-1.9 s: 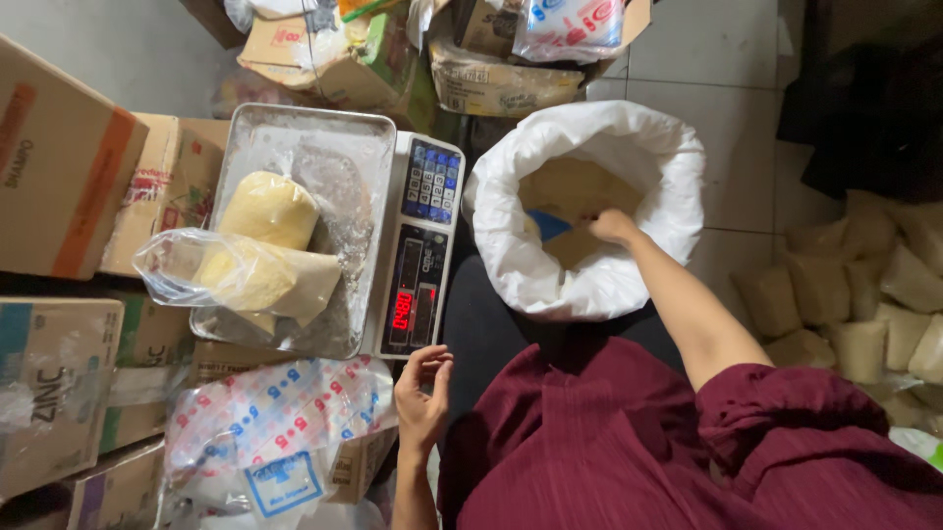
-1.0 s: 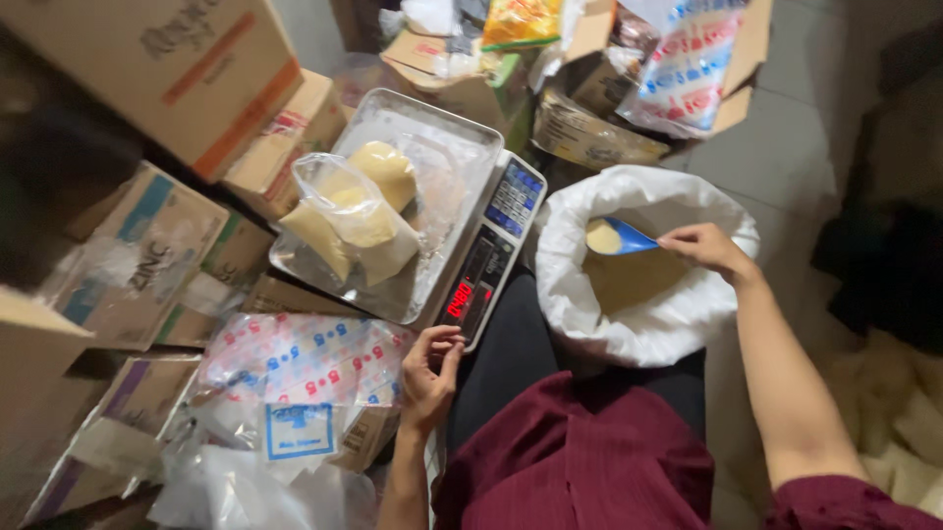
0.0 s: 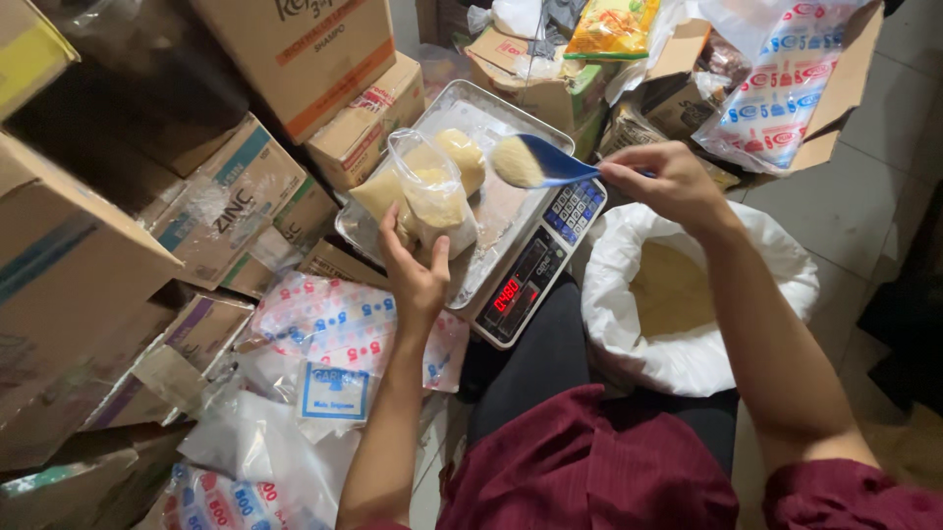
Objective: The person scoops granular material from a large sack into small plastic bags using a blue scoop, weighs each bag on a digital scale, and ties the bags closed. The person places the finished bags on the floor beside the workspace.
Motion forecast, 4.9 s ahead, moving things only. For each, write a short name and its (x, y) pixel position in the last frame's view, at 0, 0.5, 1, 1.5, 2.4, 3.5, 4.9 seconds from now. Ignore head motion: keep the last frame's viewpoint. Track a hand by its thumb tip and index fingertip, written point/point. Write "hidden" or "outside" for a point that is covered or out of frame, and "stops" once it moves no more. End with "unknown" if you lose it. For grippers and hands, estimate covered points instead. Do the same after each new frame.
blue plastic scoop: (548, 163) (432, 162) (450, 155) (463, 149) (543, 220) (627, 305) (377, 348)
left hand: (442, 239)/(394, 204) (448, 220)/(396, 183) (438, 219)/(392, 189) (434, 225)/(399, 200) (407, 259)/(379, 238) (564, 326)/(549, 293) (390, 285)/(370, 267)
right hand: (607, 172)/(602, 176) (494, 156)/(500, 154) (518, 148)/(521, 142) (532, 142)/(539, 138) (611, 224)/(613, 218) (673, 347)/(657, 338) (479, 219)/(499, 166)

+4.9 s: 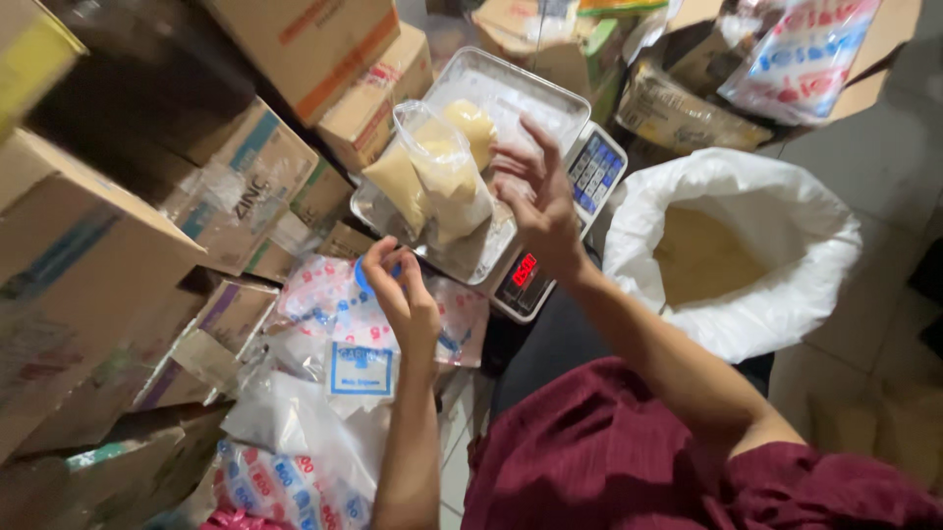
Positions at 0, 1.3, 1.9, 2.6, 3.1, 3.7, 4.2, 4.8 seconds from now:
small clear bag of yellowish granules: (445, 174) (464, 160) (474, 180) (477, 186) (491, 192) (507, 204) (496, 189) (478, 235)
left hand: (411, 259)/(390, 242) (412, 121)/(408, 112) (430, 140)/(436, 133) (495, 199)/(445, 142) (503, 181)/(499, 171) (518, 211)/(513, 208) (513, 185)/(515, 165) (505, 182)/(498, 146)
right hand: (496, 187)/(514, 130) (501, 110)/(472, 95) (523, 152)/(519, 72) (473, 170)/(456, 145) (507, 174)/(486, 185) (509, 251)/(492, 264) (510, 172)/(493, 190) (477, 198)/(434, 159)

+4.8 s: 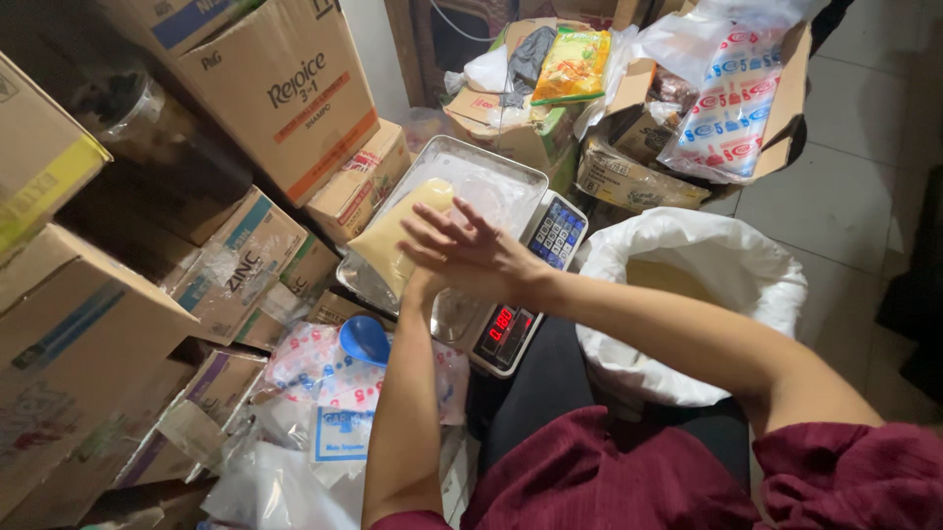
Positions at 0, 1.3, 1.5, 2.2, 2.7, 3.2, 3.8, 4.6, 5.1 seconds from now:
small clear bag of yellowish granules: (455, 299) (640, 266) (564, 211) (557, 361) (577, 351) (568, 340) (556, 333) (550, 324) (534, 328)
left hand: (477, 249)/(469, 218) (610, 242)/(620, 236) (567, 220)/(577, 209) (561, 328)/(566, 313) (578, 339)/(577, 323) (561, 348)/(565, 321) (531, 329)/(525, 319) (532, 318)/(509, 308) (518, 320)/(512, 306)
right hand: (447, 264)/(405, 233) (590, 274)/(578, 252) (564, 245)/(557, 246) (578, 317)/(567, 331) (574, 311)/(572, 327) (562, 337)/(573, 320) (549, 329)/(572, 302) (544, 319)/(571, 322) (531, 333)/(547, 311)

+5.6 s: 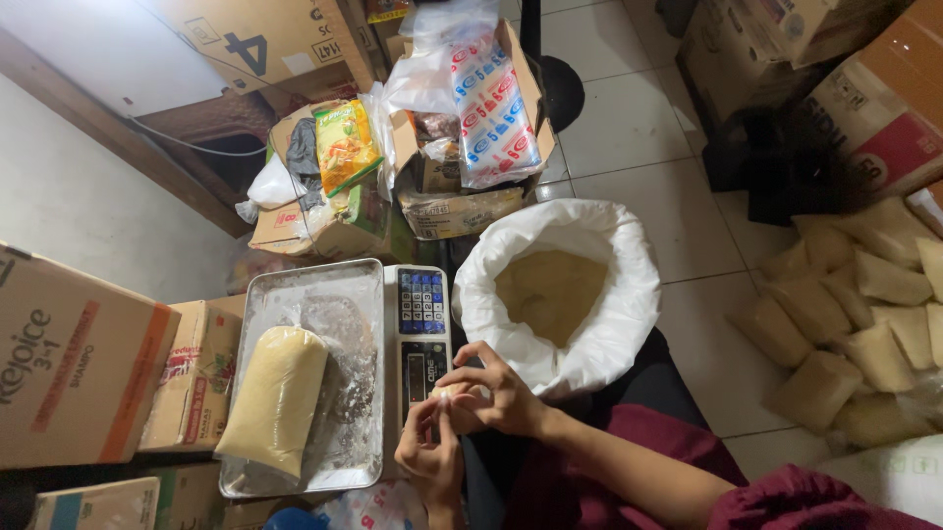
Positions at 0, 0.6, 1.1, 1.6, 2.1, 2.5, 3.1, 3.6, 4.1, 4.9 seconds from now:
small clear bag of yellowish granules: (455, 400) (448, 386) (450, 393) (454, 388) (463, 386) (473, 395) (460, 410) (440, 419) (517, 433) (750, 477)
left hand: (442, 403)/(439, 395) (443, 394)/(439, 389) (460, 400)/(450, 396) (454, 404)/(451, 382) (457, 396)/(458, 387) (458, 400)/(462, 390) (485, 441)/(421, 383) (467, 437)/(421, 377) (527, 476)/(507, 384) (801, 487)/(770, 448)
right hand: (460, 401)/(450, 385) (458, 402)/(454, 390) (461, 403)/(462, 396) (455, 392)/(458, 392) (458, 394)/(458, 400) (455, 385)/(461, 381) (474, 448)/(462, 374) (471, 446)/(462, 390) (534, 490)/(552, 420) (780, 505)/(781, 496)

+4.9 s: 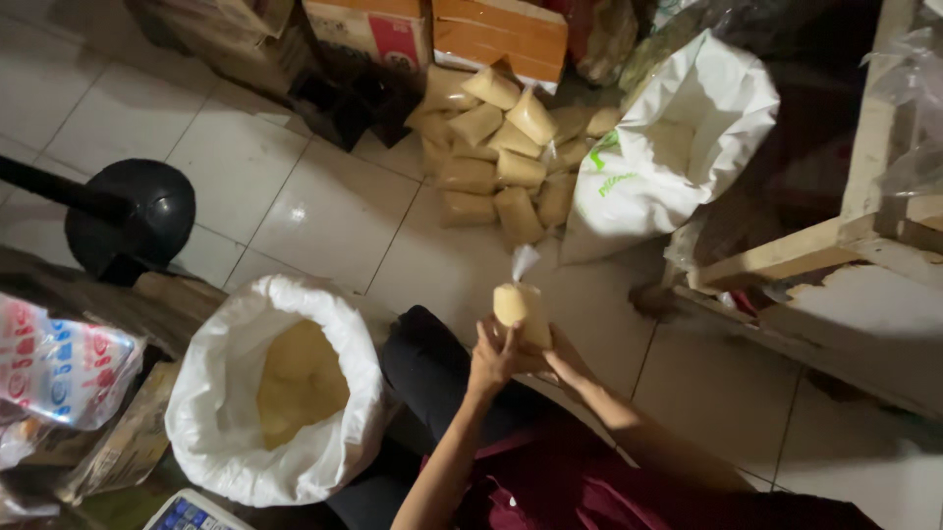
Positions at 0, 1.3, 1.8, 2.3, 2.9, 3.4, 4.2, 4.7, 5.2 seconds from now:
small clear bag of yellowish granules: (522, 314) (502, 122) stops
empty clear plastic bag: hidden hidden hidden hidden hidden hidden outside outside (313, 520)
left hand: (515, 321)/(492, 311) (478, 288)/(467, 277) (379, 335)/(368, 330) outside outside outside outside outside outside
right hand: (520, 341)/(524, 326) (501, 254)/(495, 249) (379, 262)/(373, 259) (313, 445)/(307, 447) outside outside outside (318, 505)/(301, 488) (312, 472)/(289, 440)

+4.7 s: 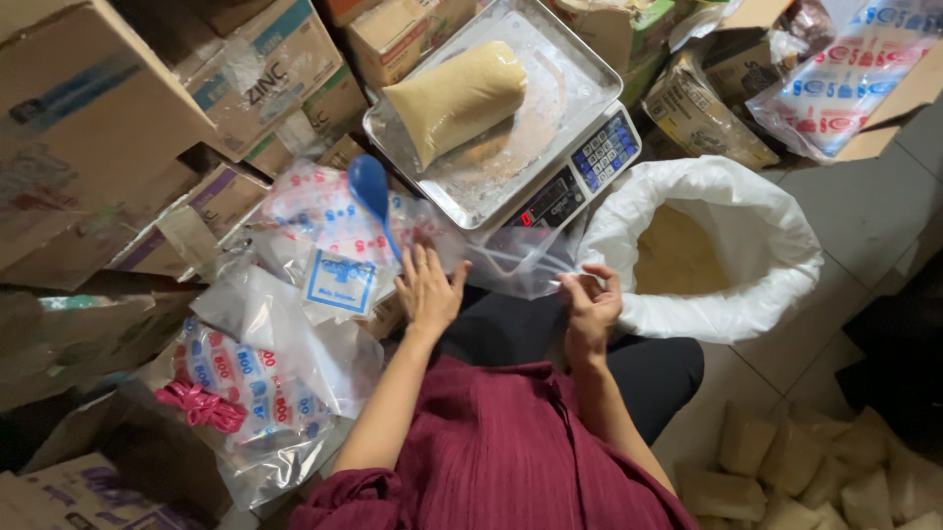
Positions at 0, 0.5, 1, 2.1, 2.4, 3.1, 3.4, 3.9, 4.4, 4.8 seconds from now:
empty clear plastic bag: (516, 261) (568, 279) (555, 265) (593, 296) (583, 278) (555, 251) (550, 249) (553, 247) (550, 253) (547, 254)
left hand: (467, 260)/(426, 243) (535, 265)/(517, 256) (581, 291)/(575, 286) (590, 295)/(578, 278) (582, 305)/(600, 289) (554, 256)/(560, 240) (548, 256)/(557, 240) (551, 253)/(561, 239) (548, 256)/(556, 244) (547, 256)/(554, 244)
right hand: (567, 277)/(586, 265) (610, 290)/(644, 275) (595, 304)/(591, 292) (605, 320)/(603, 310) (588, 318)/(604, 289) (653, 249)/(657, 247) (640, 240)/(643, 238) (620, 229)/(623, 227) (630, 235)/(633, 232) (626, 235)/(629, 233)

